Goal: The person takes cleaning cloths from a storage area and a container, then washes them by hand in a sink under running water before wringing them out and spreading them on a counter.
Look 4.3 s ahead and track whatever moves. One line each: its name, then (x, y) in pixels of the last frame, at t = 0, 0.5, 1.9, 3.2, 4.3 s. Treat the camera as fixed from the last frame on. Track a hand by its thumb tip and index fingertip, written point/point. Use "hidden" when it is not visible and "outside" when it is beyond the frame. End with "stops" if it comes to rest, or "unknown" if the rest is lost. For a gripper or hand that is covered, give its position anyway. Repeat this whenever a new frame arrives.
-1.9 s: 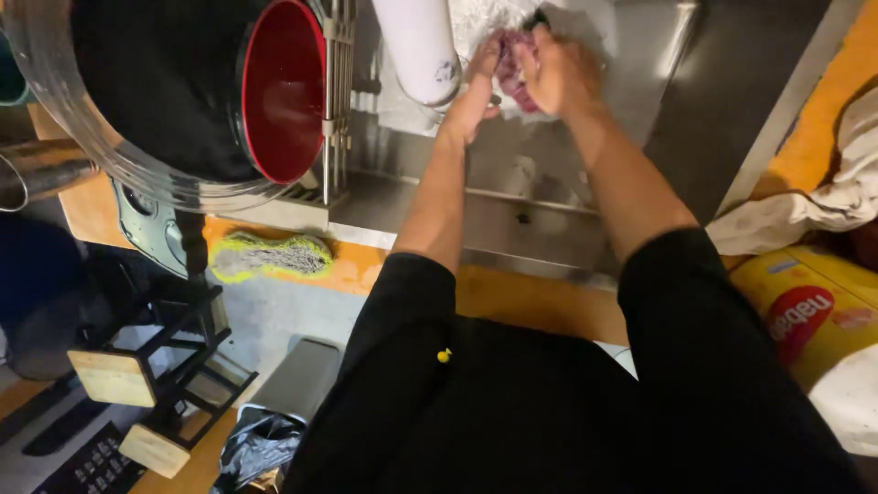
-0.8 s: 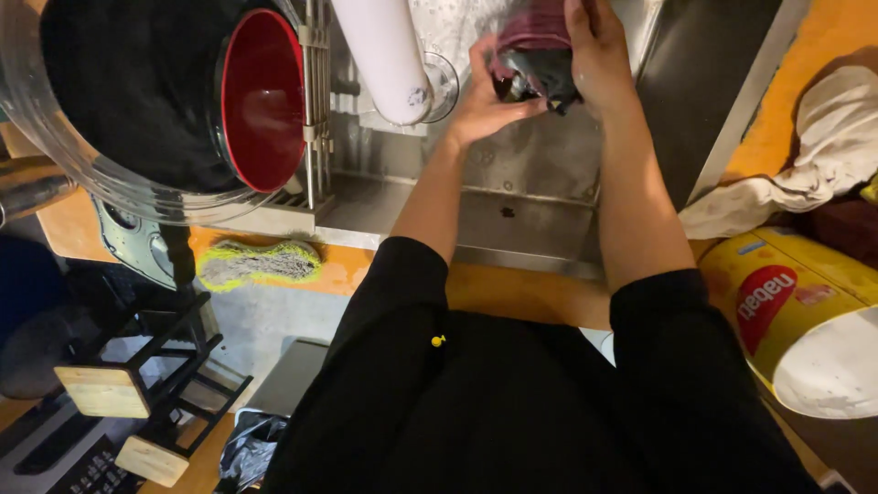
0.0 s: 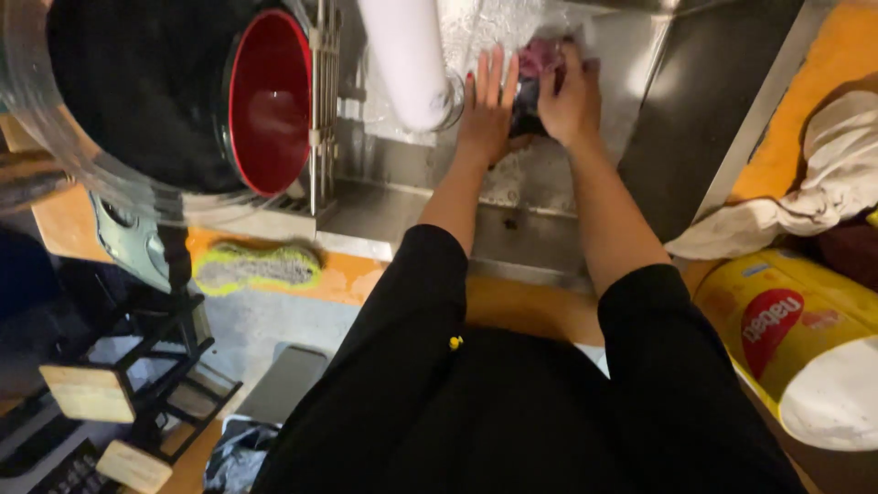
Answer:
bunch of maroon, grey and yellow cloths: (535, 82) (540, 86) (523, 109) (547, 64) (540, 110)
left hand: (519, 118)/(510, 60) (520, 132)/(505, 77) (534, 171)/(481, 97) (514, 92)/(515, 43) (540, 133)/(523, 76)
right hand: (549, 66)/(554, 53) (510, 71)/(517, 77) (506, 83)/(548, 31) (560, 45)/(576, 42) (516, 92)/(522, 94)

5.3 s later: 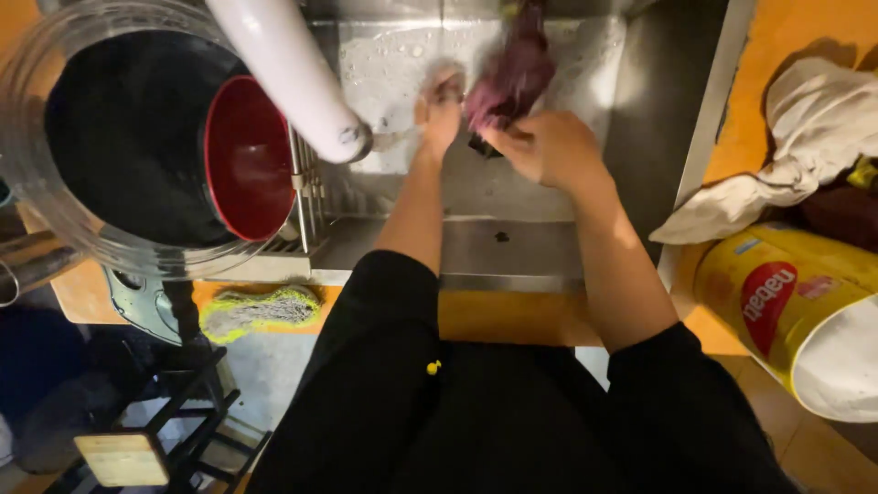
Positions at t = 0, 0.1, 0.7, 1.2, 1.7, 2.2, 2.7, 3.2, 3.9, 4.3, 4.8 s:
bunch of maroon, grey and yellow cloths: (510, 82) (501, 100) (495, 122) (497, 109) (499, 108) (487, 84) (450, 105) (468, 83) (470, 78) (481, 63) (463, 109)
left hand: (460, 82)/(459, 65) (458, 92)/(452, 75) (496, 125)/(483, 84) (504, 122)/(481, 78) (488, 109)/(467, 66) (479, 99)/(450, 81) (494, 145)/(458, 91) (495, 146)/(466, 95) (489, 144)/(467, 98) stops
right hand: (502, 132)/(524, 133) (516, 94)/(539, 81) (480, 91)/(487, 68) (475, 75)/(485, 78) (479, 33)/(495, 32) (506, 100)/(527, 55) (448, 122)/(456, 103) (461, 83)/(471, 67) (461, 78)/(471, 63) (472, 73)/(484, 59) (462, 92)/(474, 80)

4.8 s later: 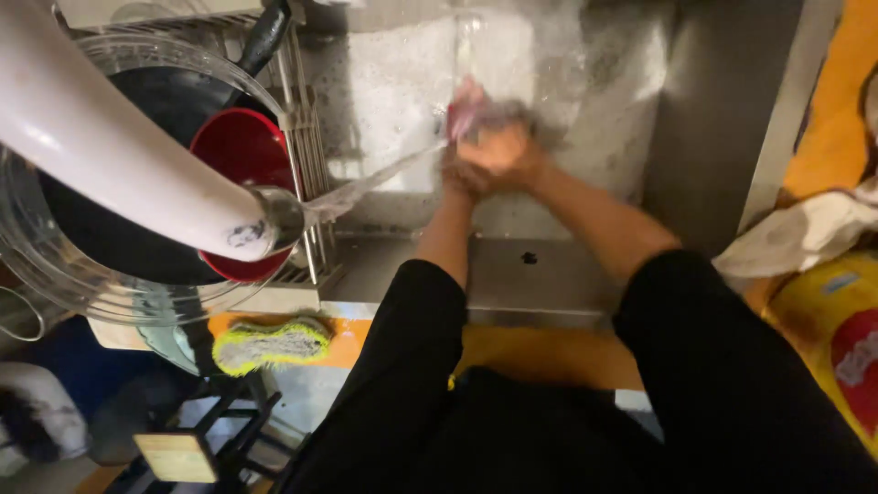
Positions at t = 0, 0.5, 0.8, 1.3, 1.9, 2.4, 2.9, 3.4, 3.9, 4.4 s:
bunch of maroon, grey and yellow cloths: (480, 126) (483, 117) (494, 99) (505, 112) (497, 125) (481, 136) (434, 119) (473, 116) (473, 93) (491, 109)
left hand: (506, 154)/(488, 116) (503, 151)/(490, 118) (507, 125)/(492, 93) (508, 147)/(466, 93) (522, 172)/(485, 115) (513, 162)/(485, 118) (469, 116)/(468, 95) (434, 92)/(459, 78) (457, 88)/(467, 78) (459, 102)/(459, 124)
right hand: (478, 109)/(490, 97) (476, 117)/(479, 98) (477, 75)/(492, 63) (506, 86)/(537, 30) (480, 76)/(493, 71) (470, 127)/(472, 100) (406, 122)/(433, 104) (482, 69)/(470, 77) (463, 69)/(452, 83) (493, 68)/(518, 63)

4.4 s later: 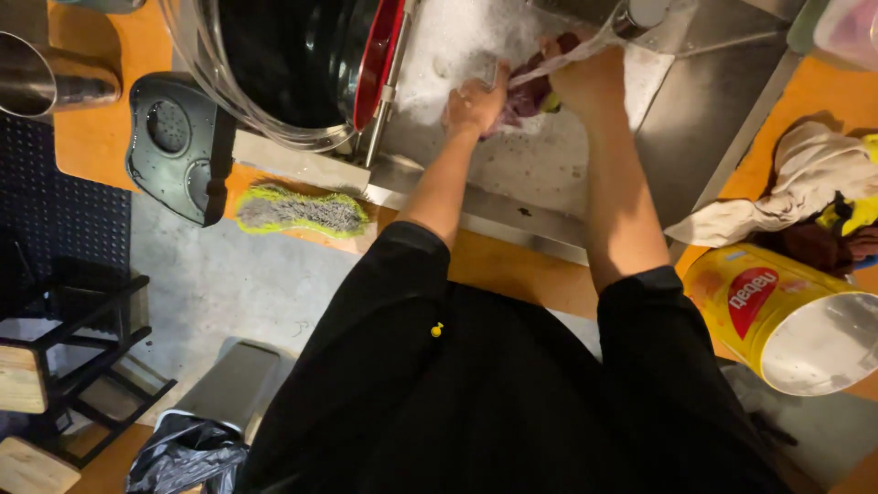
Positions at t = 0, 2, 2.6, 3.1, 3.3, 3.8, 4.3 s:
bunch of maroon, grey and yellow cloths: (528, 85) (550, 95) (546, 85) (528, 99) (505, 102) (516, 109) (534, 102)
left hand: (506, 68)/(488, 92) (517, 116)/(524, 87) (532, 162)/(524, 83) (519, 126)/(517, 82) (525, 110)/(524, 69) (515, 113)/(526, 76) (512, 111)/(524, 75)
right hand: (549, 48)/(566, 54) (586, 46)/(594, 68) (540, 69)/(582, 36) (532, 62)/(544, 53) (497, 98)/(508, 89) (507, 76)/(518, 77) (558, 46)/(562, 55)

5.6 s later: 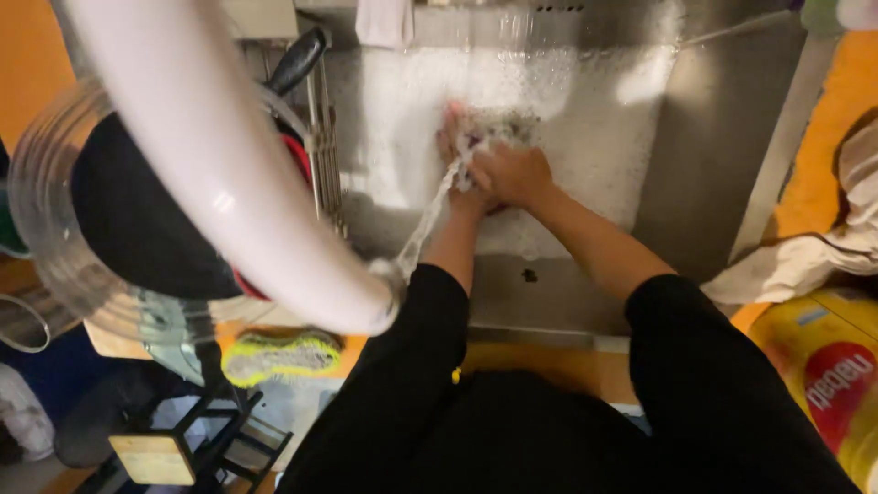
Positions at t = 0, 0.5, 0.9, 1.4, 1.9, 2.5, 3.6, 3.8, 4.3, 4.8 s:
bunch of maroon, grey and yellow cloths: (486, 145) (486, 128) (496, 127) (518, 123) (535, 118) (500, 126) (530, 123) (537, 96) (545, 115) (525, 114)
left hand: (506, 173)/(477, 132) (505, 160)/(481, 116) (503, 163)/(482, 120) (508, 131)/(502, 84) (522, 147)/(514, 115) (517, 122)/(501, 80) (514, 124)/(514, 82) (516, 121)/(513, 72) (545, 184)/(503, 113) (542, 164)/(511, 113)
right hand: (473, 150)/(481, 143) (468, 99)/(482, 94) (478, 91)/(493, 99) (490, 206)/(513, 186) (523, 77)/(543, 37) (481, 126)/(495, 103) (505, 42)/(526, 44) (510, 138)/(541, 121) (541, 76)/(576, 25) (508, 93)/(513, 86)

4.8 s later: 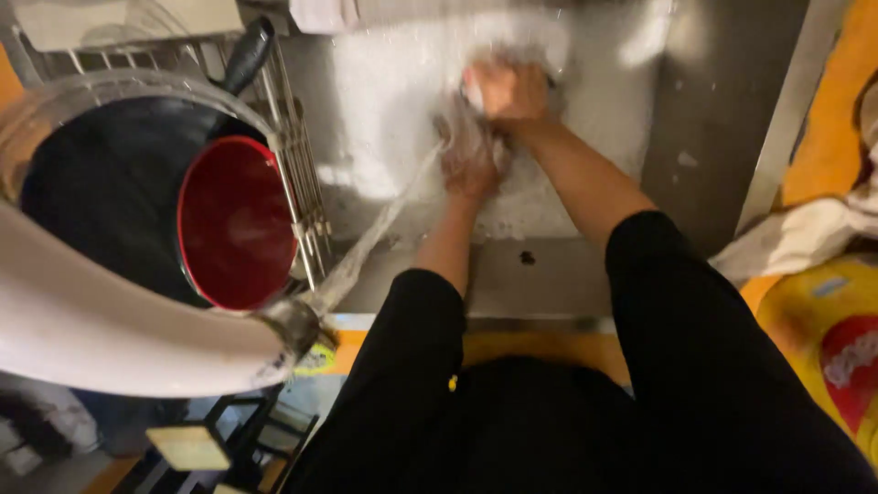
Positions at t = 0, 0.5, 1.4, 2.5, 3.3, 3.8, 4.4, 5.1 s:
bunch of maroon, grey and yellow cloths: (491, 110) (490, 119) (510, 133) (450, 117) (464, 85) (446, 117) (465, 106) (473, 115)
left hand: (513, 160)/(476, 110) (511, 145)/(484, 105) (494, 74)/(512, 73) (484, 179)/(470, 116) (481, 116)/(470, 97) (473, 161)/(461, 143) (508, 125)/(479, 111) (492, 173)/(495, 139)
right hand: (472, 90)/(476, 82) (450, 71)/(464, 73) (544, 147)/(538, 140) (474, 69)/(456, 69) (449, 39)/(457, 41) (433, 102)/(440, 88) (426, 45)/(444, 40) (491, 49)/(453, 44)

